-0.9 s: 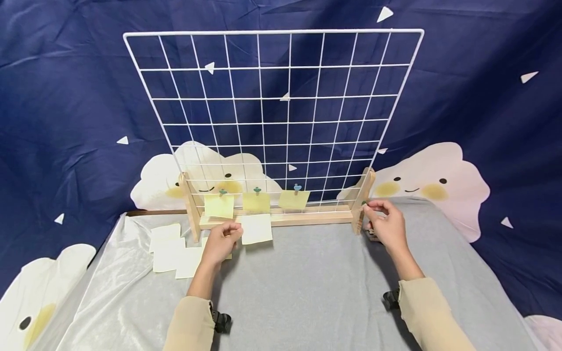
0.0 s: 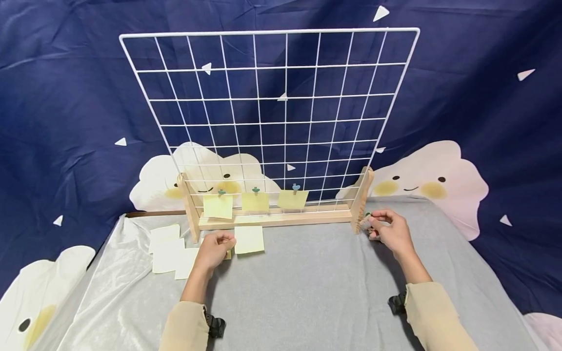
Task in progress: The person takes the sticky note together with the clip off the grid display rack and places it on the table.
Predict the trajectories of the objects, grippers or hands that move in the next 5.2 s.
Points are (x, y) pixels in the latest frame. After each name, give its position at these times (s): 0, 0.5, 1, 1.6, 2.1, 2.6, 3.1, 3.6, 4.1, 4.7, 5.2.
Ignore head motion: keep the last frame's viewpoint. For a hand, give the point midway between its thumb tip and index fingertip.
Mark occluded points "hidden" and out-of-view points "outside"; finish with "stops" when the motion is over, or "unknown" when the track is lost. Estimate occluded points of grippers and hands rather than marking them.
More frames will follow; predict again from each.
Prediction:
yellow sticky note: (249, 240) (245, 243) (242, 245) stops
left hand: (242, 241) (238, 244) (236, 245) (233, 245) (233, 243) (238, 239) (246, 232) (256, 227) (265, 223) (274, 216) (280, 213)
right hand: (377, 217) (379, 219) (381, 225) (381, 225) (380, 223) (372, 218) (362, 212) (355, 208) (346, 206) (331, 199) (321, 196)

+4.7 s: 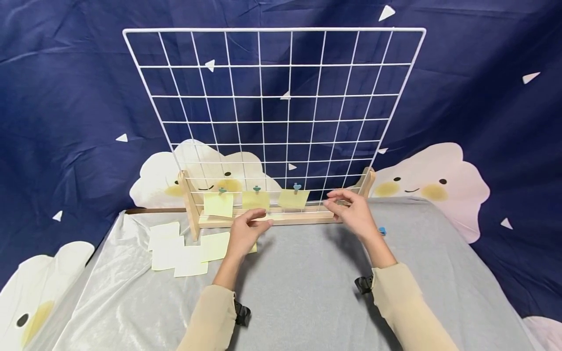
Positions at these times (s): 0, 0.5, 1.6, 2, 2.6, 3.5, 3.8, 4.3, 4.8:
yellow sticky note: (293, 199) (293, 199) (293, 199) (291, 201) (293, 203) (291, 205) (290, 209) (285, 214) (276, 216)
wooden clip with blue decoration: (297, 188) (297, 188) (297, 187) (296, 187) (297, 187) (297, 189) (298, 190) (301, 191) (309, 193)
left hand: (275, 216) (281, 212) (289, 202) (289, 200) (293, 203) (289, 206) (286, 209) (281, 213) (271, 215)
right hand: (332, 199) (322, 196) (304, 187) (302, 186) (300, 186) (301, 186) (302, 185) (307, 187) (316, 190)

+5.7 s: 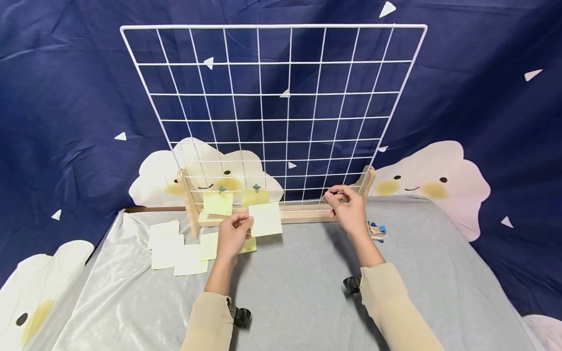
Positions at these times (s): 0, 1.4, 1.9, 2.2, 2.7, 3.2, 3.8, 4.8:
yellow sticky note: (265, 219) (262, 225) (263, 229) (264, 230) (264, 232) (266, 233) (269, 236) (270, 239)
wooden clip with blue decoration: (327, 196) (357, 207) (364, 213) (367, 216) (373, 220) (375, 226) stops
left hand: (260, 218) (256, 224) (257, 228) (258, 230) (258, 232) (261, 232) (264, 234) (264, 237)
right hand: (333, 192) (364, 202) (372, 206) (376, 208) (383, 213) (386, 217) (386, 223) (384, 224)

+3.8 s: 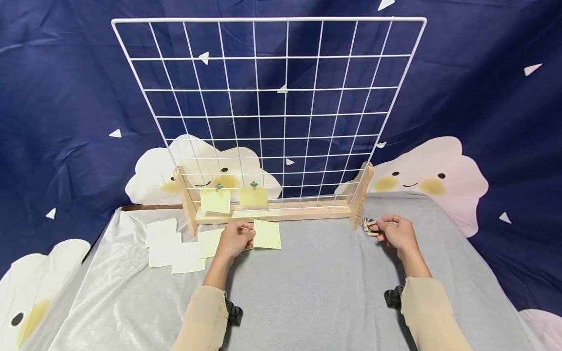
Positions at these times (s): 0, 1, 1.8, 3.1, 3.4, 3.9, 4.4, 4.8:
left hand: (262, 231) (262, 234) (257, 231) (245, 210) (246, 208) (248, 204) stops
right hand: (384, 220) (383, 221) (381, 215) (346, 202) (336, 198) (320, 195) (305, 194) (295, 194)

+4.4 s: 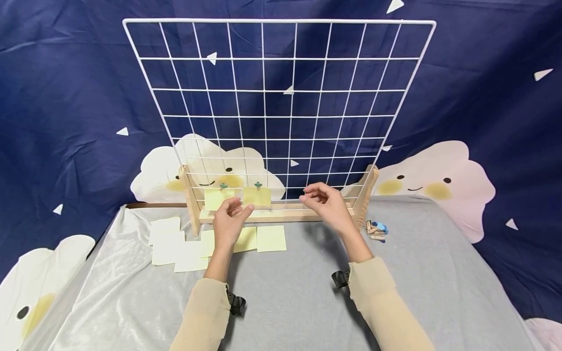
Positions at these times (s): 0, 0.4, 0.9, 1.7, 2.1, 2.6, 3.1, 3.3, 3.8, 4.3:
yellow sticky note: (257, 197) (257, 197) (257, 197) (257, 197) (257, 197) (255, 199) (255, 200) (256, 201) (258, 205) (260, 209)
wooden clip with green decoration: (258, 185) (258, 185) (258, 185) (258, 185) (258, 185) (256, 186) (258, 186) (259, 186) (264, 185) (278, 187)
right hand: (309, 196) (299, 195) (286, 193) (267, 185) (262, 184) (261, 183) (264, 184) (264, 184) (270, 181) (284, 181)

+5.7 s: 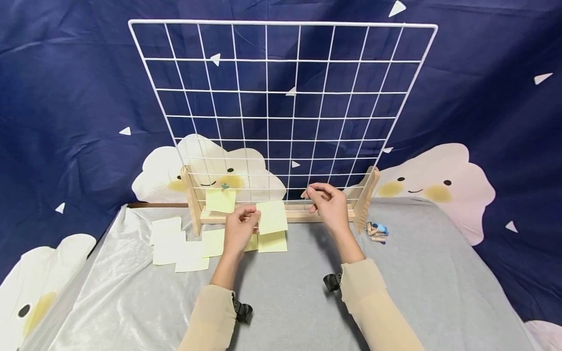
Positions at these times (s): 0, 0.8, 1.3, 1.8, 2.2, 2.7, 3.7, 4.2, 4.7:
yellow sticky note: (272, 216) (280, 225) (282, 229) (286, 232) (287, 233) (289, 234) (294, 235) stops
wooden clip with green decoration: (306, 193) (322, 197) (329, 200) (343, 203) (353, 207) (365, 210) (378, 217) (380, 222) (379, 228)
left hand: (266, 212) (275, 218) (278, 221) (281, 224) (282, 225) (283, 226) (288, 228) stops
right hand: (314, 188) (330, 191) (339, 194) (352, 198) (362, 201) (371, 205) (389, 215) (393, 218) (392, 226)

